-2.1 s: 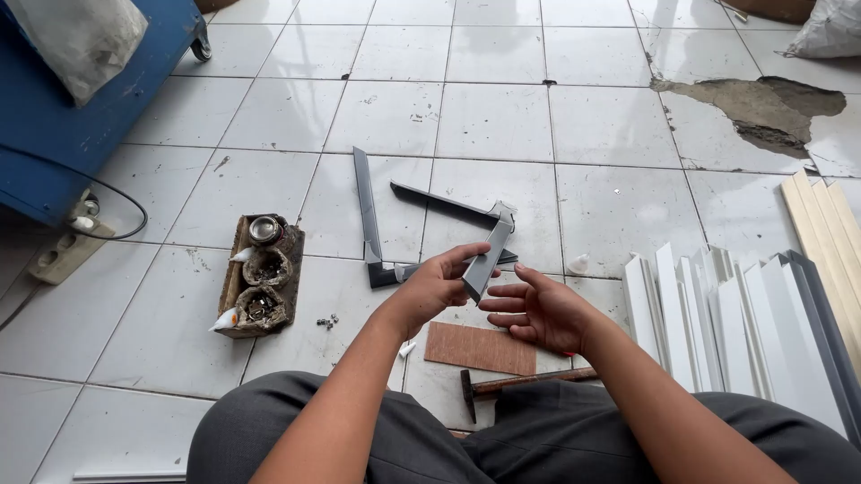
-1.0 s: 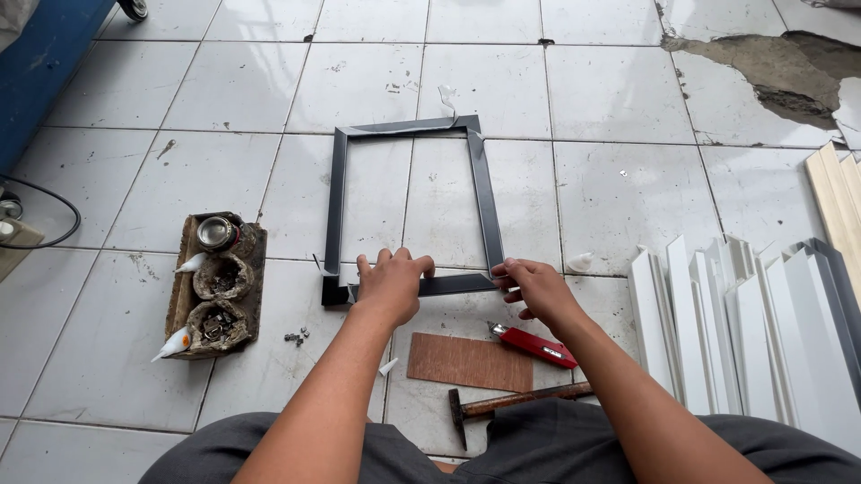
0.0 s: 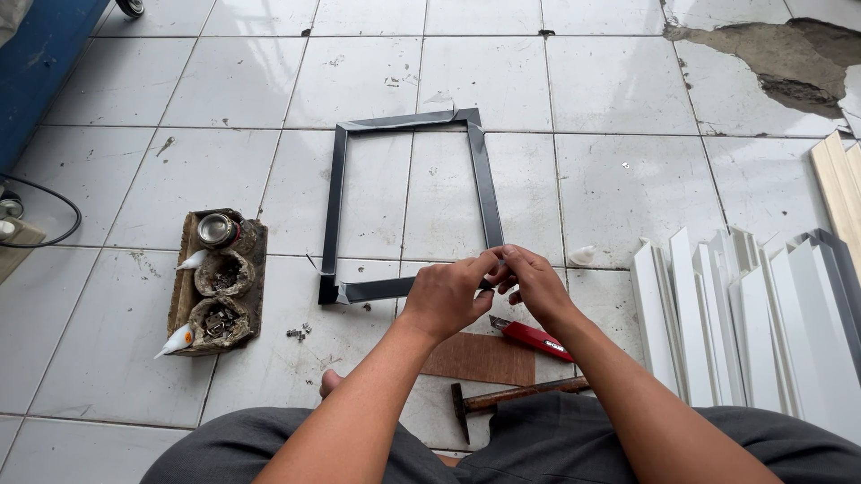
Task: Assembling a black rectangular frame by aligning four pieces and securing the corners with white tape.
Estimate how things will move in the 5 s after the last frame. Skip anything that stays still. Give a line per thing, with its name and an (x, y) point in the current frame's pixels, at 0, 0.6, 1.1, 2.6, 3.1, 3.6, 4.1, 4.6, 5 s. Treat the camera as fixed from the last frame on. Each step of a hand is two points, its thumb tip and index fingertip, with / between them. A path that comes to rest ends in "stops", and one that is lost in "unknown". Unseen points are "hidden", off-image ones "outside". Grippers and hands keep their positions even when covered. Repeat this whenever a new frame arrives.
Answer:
left hand: (492, 289)/(491, 275) (493, 287)/(499, 272) (481, 266)/(475, 273) (455, 283)/(454, 259) (466, 252)/(460, 245) (477, 273)/(473, 260) (494, 290)/(484, 278) (475, 259)/(477, 275) (460, 250)/(463, 263)
right hand: (509, 247)/(487, 254) (510, 245)/(484, 247) (493, 256)/(486, 253) (494, 278)/(502, 279) (484, 261)/(488, 251) (487, 251)/(493, 243) (497, 246)/(501, 240) (469, 278)/(497, 291) (516, 303)/(511, 306)

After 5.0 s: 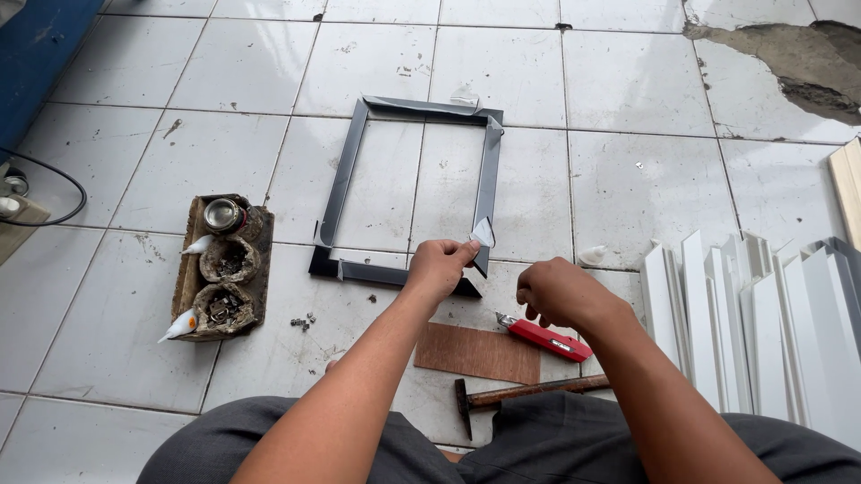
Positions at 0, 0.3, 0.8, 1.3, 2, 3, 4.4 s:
left hand: (471, 244)/(473, 257) (479, 246)/(481, 259) (479, 241)/(478, 253) (477, 239)/(477, 253) (479, 242)/(490, 253) (492, 315)/(465, 271) (485, 295)/(478, 275)
right hand: (527, 299)/(520, 302) (494, 258)/(478, 274) (498, 248)/(484, 269) (488, 278)/(493, 275) (505, 237)/(500, 252) (506, 260)/(513, 262) (499, 268)/(505, 280)

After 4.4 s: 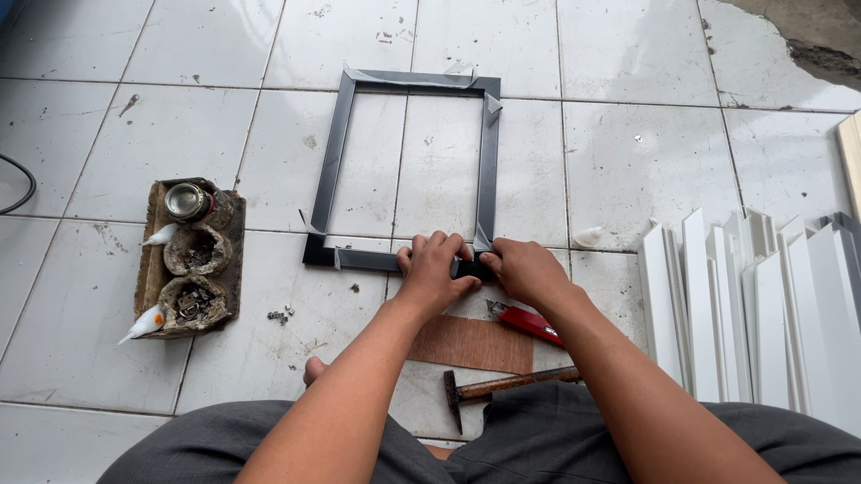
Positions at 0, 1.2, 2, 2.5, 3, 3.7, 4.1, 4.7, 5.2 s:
small white glue bottle: (588, 237) (588, 237) (588, 237) (588, 237) (583, 233) (520, 295) (517, 293) stops
left hand: (473, 282)/(466, 261) (476, 284)/(486, 248) (477, 280)/(493, 261) stops
right hand: (488, 253)/(494, 266) (490, 262)/(493, 275) (522, 269)/(536, 282) (631, 240)/(645, 224) (580, 235)/(581, 231) (522, 303)/(529, 295) stops

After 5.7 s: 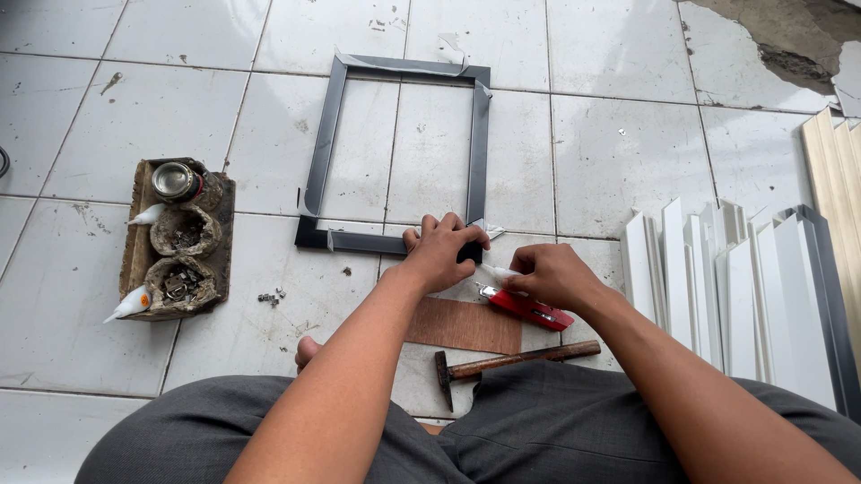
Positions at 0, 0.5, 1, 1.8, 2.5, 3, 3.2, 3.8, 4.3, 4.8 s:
black rectangular frame: (398, 153) (398, 153) (398, 154) (401, 155) (401, 156) (411, 148) (411, 142) (420, 143) stops
red utility knife: (527, 309) (527, 309) (527, 309) (527, 309) (527, 309) (515, 303) (523, 268) (494, 259) stops
small white glue bottle: (500, 274) (501, 274) (500, 274) (543, 239) (581, 221) stops
left hand: (469, 264)/(482, 248) (469, 264)/(483, 247) (469, 263)/(483, 250) (469, 264)/(483, 249) (472, 264)/(486, 250) (466, 262)/(482, 250) (457, 262)/(475, 252) (449, 261)/(467, 256) stops
right hand: (508, 283)/(514, 282) (509, 281)/(514, 281) (509, 280)/(513, 280) (544, 254)/(545, 243) (575, 238)/(586, 210) (528, 331)/(521, 293) (532, 279)/(528, 280) (499, 263)/(506, 268) (490, 260)/(504, 262) (486, 260)/(504, 261)

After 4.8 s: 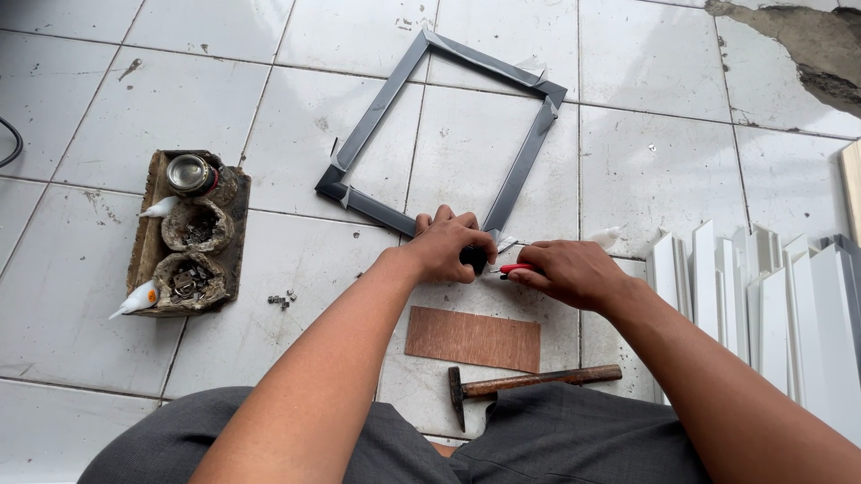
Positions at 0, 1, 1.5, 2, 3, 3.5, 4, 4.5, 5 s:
black rectangular frame: (445, 145) (445, 145) (446, 145) (445, 146) (454, 153) (384, 149) (374, 162) (366, 160) (400, 135)
red utility knife: (515, 270) (512, 273) (521, 286) (538, 303) (542, 334) stops
left hand: (468, 272)/(487, 266) (468, 272)/(489, 266) (469, 271)/(490, 265) (497, 275)/(489, 263) (426, 173)/(446, 231) (376, 164)/(390, 166) (328, 161)/(354, 157) (446, 217)/(448, 237) (386, 201)/(383, 217)
right hand: (510, 273)/(527, 275) (506, 272)/(528, 279) (514, 298)/(534, 288) (548, 331)/(548, 301) (498, 275)/(503, 266) (421, 266)/(428, 238) (432, 248)/(439, 217) (431, 120)/(425, 83) (484, 93)/(465, 78)

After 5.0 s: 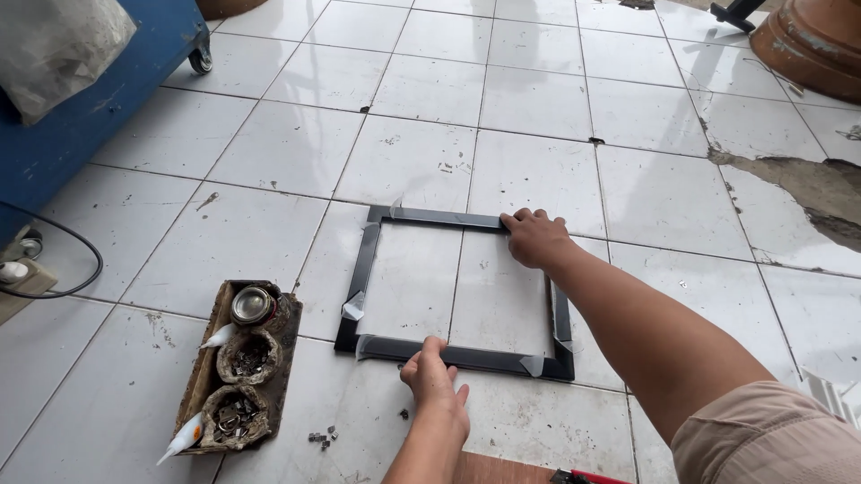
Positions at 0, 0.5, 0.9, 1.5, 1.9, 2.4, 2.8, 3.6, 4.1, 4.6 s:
black rectangular frame: (460, 289) (495, 316) (506, 359) (516, 321) (508, 319) (510, 325) (507, 323) (499, 318) stops
left hand: (440, 345)/(432, 355) (488, 361)/(465, 337) (505, 447)/(498, 423) (544, 444)/(540, 378) (516, 410)/(526, 411) (510, 422)/(518, 426) (515, 422)/(519, 417) (513, 420)/(514, 393) (512, 417)/(519, 396) (515, 406)/(518, 390)
right hand: (523, 235)/(504, 219) (567, 340)/(568, 323) (596, 433)/(584, 421) (565, 427)/(565, 410) (558, 442)/(556, 426) (554, 440)/(556, 424) (541, 432)/(544, 436) (546, 426)/(554, 416) (557, 407)/(554, 404) (566, 390)/(566, 378)

